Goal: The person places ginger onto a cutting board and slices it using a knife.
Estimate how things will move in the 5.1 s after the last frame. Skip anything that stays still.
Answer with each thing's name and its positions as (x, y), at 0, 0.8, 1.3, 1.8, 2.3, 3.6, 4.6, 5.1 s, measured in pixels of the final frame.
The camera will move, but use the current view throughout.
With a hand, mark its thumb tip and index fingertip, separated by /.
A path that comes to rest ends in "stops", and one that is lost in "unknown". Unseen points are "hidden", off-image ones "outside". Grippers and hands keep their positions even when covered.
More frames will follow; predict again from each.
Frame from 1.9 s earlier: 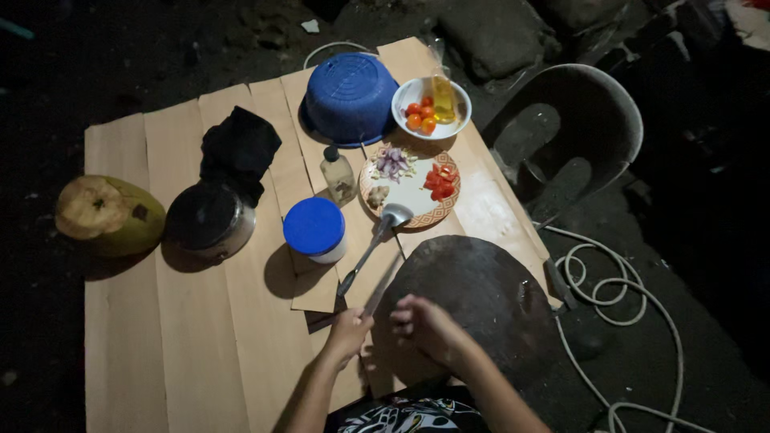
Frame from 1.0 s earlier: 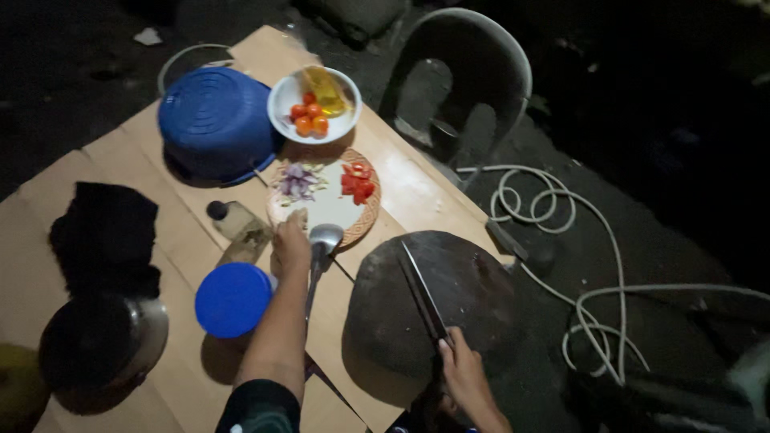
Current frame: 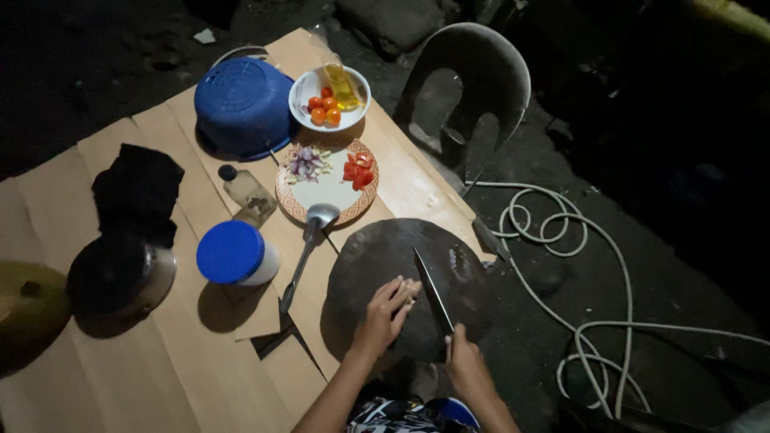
large kitchen knife: (438, 303) (439, 300) (441, 298) (441, 302) (436, 293) (432, 286) (436, 292) (431, 283)
piece of ginger: (409, 290) (429, 292) (430, 292) (428, 292) (428, 299) (421, 294) (423, 300) (425, 300)
left hand: (407, 306)/(411, 285) (424, 306)/(430, 283) (426, 307)/(432, 280) (426, 309)/(430, 283) stops
right hand: (449, 339)/(455, 341) (453, 345)/(456, 335) (439, 365)/(459, 336) (452, 360)/(458, 342) (448, 333)/(452, 325) (444, 326)/(447, 315) (449, 344)/(453, 328) (440, 320)/(445, 316)

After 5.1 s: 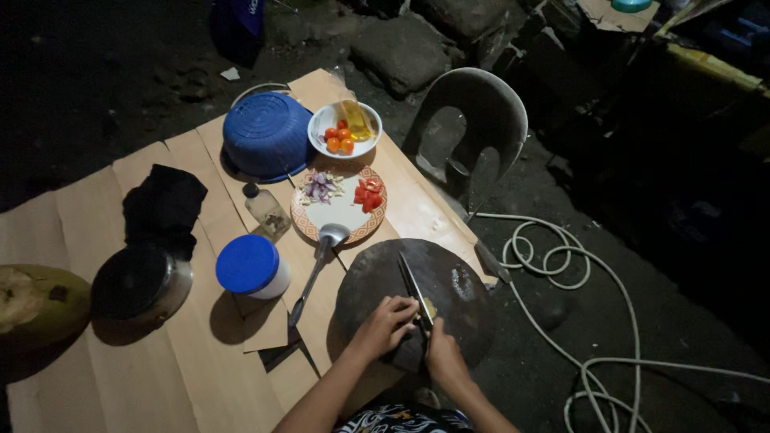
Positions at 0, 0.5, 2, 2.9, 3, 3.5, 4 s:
right hand: (432, 339)/(436, 334) (443, 353)/(445, 340) (439, 349)/(440, 346) (426, 333)/(430, 323) (429, 334)/(434, 326) (437, 349)/(438, 340) (425, 334)/(430, 323)

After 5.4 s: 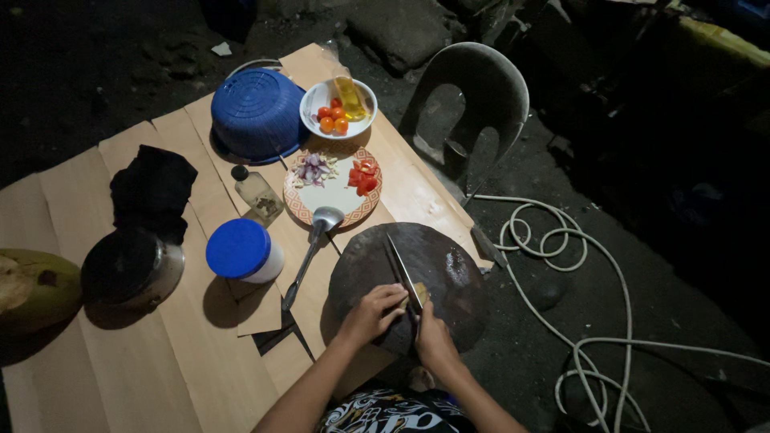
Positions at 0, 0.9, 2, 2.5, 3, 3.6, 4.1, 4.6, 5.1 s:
large kitchen knife: (411, 286) (409, 287) (409, 289) (412, 296) (413, 299) (407, 287) (412, 301) stops
left hand: (402, 312)/(406, 293) (402, 313)/(408, 294) (403, 312)/(405, 296) (397, 309)/(405, 294) (397, 310)/(403, 294) (397, 307)/(402, 293) (403, 307)/(400, 292) (399, 296)/(393, 286) (398, 299)/(395, 291)
right hand: (422, 325)/(425, 311) (421, 328)/(422, 314) (417, 326)/(420, 315) (425, 332)/(429, 328) (426, 342)/(430, 334) (420, 330)/(422, 314) (424, 342)/(428, 334) (425, 341)/(430, 337) (425, 351)/(430, 342)

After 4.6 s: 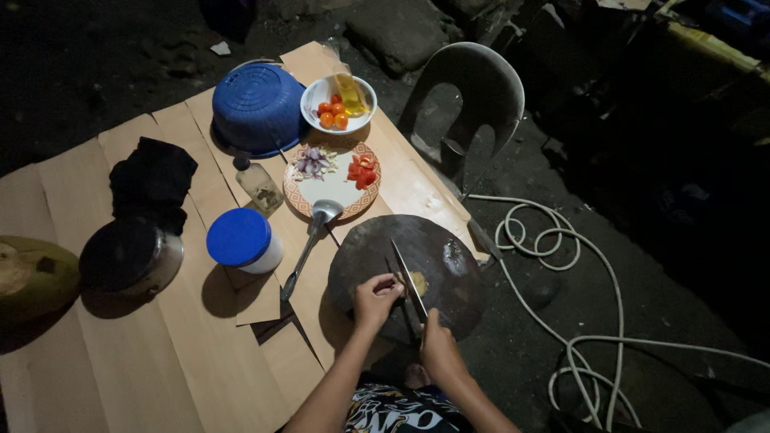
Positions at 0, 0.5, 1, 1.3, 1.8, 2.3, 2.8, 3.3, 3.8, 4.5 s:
large kitchen knife: (414, 292) (412, 292) (410, 287) (406, 278) (412, 287) (410, 291) (411, 290) (408, 285) (399, 275) (408, 285)
right hand: (426, 329)/(431, 325) (426, 339)/(431, 330) (419, 350)/(427, 307) (417, 314)/(424, 283) (425, 326)/(429, 324) (423, 349)/(428, 328) (414, 348)/(426, 324) (421, 337)/(425, 313) (413, 316)/(416, 288) (423, 320)/(427, 317)

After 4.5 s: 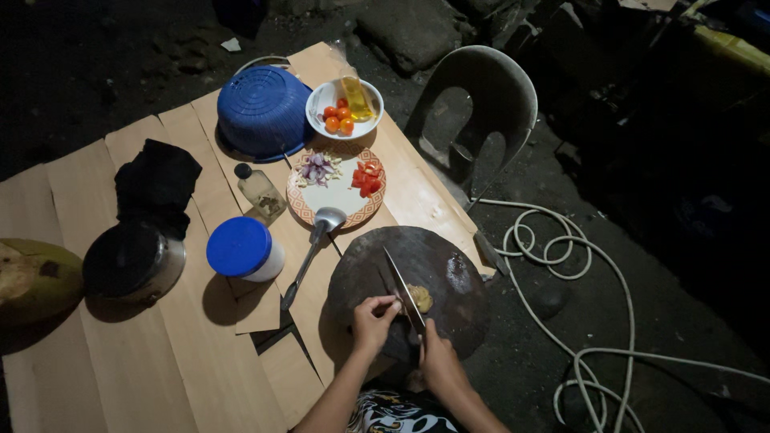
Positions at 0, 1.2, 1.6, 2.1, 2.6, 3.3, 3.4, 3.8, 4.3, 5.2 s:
large kitchen knife: (409, 302) (406, 304) (398, 292) (412, 302) (415, 308) (411, 315) (414, 314) (416, 317) (413, 314) (410, 306)
right hand: (423, 339)/(427, 335) (418, 358)/(427, 326) (411, 327)/(412, 315) (421, 332)/(425, 321) (428, 342)/(434, 340) (424, 348)/(427, 344) (425, 349)/(428, 344) (431, 355)/(434, 352) (438, 363)/(435, 332) (425, 343)/(425, 324)

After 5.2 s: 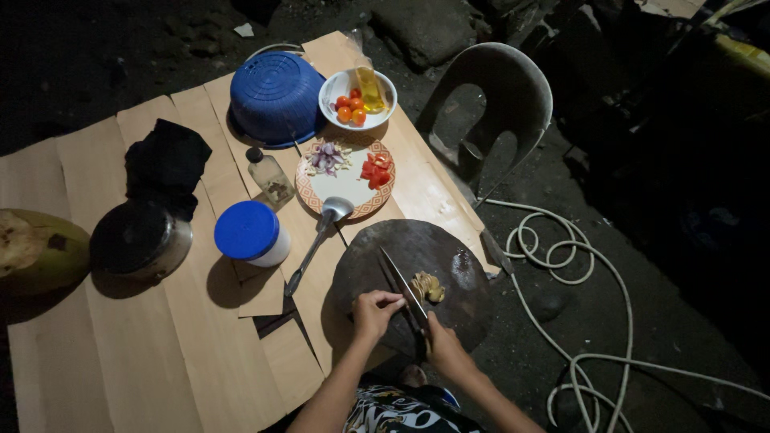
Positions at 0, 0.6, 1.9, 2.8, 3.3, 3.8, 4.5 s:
right hand: (425, 334)/(425, 316) (432, 344)/(435, 341) (420, 354)/(426, 333) (420, 346)/(424, 336) (417, 339)/(423, 326) (419, 346)/(422, 329) (417, 337)/(421, 318)

